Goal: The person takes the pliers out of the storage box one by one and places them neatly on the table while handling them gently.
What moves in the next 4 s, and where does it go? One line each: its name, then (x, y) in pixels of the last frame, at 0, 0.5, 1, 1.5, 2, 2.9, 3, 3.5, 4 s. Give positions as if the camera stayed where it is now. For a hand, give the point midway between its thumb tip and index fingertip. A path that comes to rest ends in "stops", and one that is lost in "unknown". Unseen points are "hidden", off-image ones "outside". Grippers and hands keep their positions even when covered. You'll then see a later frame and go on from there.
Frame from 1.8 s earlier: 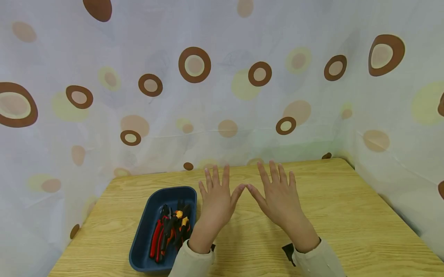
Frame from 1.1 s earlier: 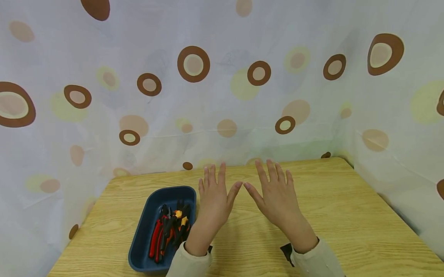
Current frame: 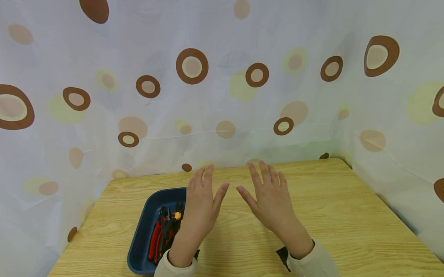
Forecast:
left hand: (226, 174) (207, 174) (190, 175) (173, 177) (154, 181) (141, 198) (142, 200) (147, 205) (149, 212)
right hand: (248, 175) (242, 178) (234, 180) (226, 185) (223, 188) (219, 196) (218, 197) (218, 199) (217, 201)

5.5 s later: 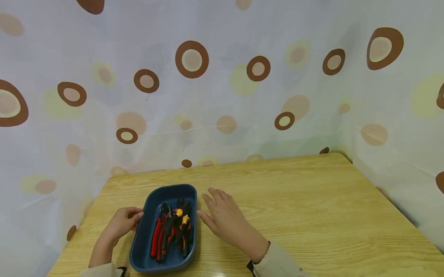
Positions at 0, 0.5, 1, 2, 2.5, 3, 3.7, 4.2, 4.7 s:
yellow and black combination pliers: (182, 216) (182, 216) (182, 216) (182, 216) (182, 216) (178, 213) (175, 212) (172, 213) (171, 211)
right hand: (207, 202) (190, 205) (178, 211) (174, 217) (176, 215) (181, 207) (179, 215) (177, 224) (176, 223)

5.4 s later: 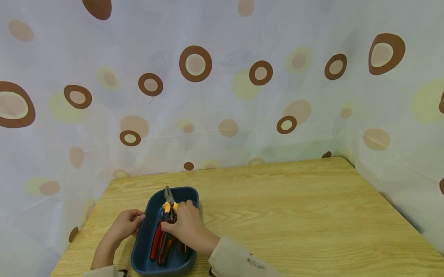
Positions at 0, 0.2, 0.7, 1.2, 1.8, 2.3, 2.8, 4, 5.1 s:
yellow and black combination pliers: (171, 208) (174, 204) (190, 196) (205, 193) (212, 200) (213, 207) (211, 214) stops
right hand: (176, 220) (180, 211) (195, 202) (207, 204) (216, 210) (217, 217) (215, 223) (213, 227) (212, 226)

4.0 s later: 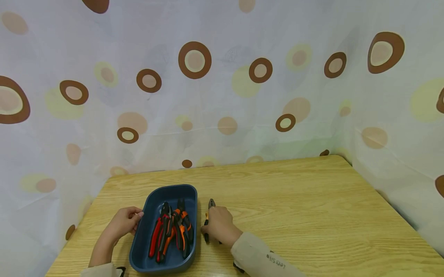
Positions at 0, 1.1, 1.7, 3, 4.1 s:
right hand: (212, 224) (210, 223) (210, 222) (203, 197) (181, 213)

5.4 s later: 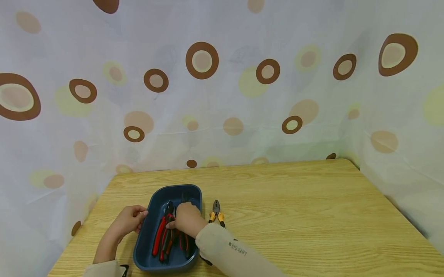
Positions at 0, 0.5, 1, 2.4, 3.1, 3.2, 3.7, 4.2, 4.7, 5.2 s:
orange and black long-nose pliers: (184, 217) (181, 215) (179, 211) (211, 194) (231, 200) (232, 201) (235, 208) (236, 213) stops
right hand: (180, 223) (181, 218) (184, 208) (213, 197) (232, 202) (234, 203) (236, 212) (237, 216) stops

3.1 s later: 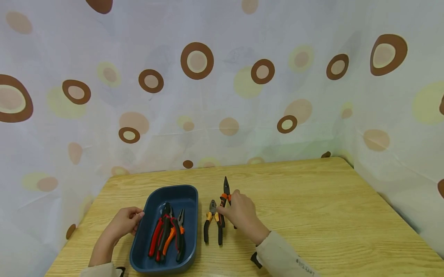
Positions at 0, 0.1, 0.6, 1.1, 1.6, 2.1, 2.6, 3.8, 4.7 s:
orange and black long-nose pliers: (227, 199) (228, 200) (232, 207) (233, 212) (233, 213) stops
right hand: (229, 202) (230, 203) (233, 212) (234, 216) (233, 217) (234, 218) (233, 219) (214, 205) (184, 216)

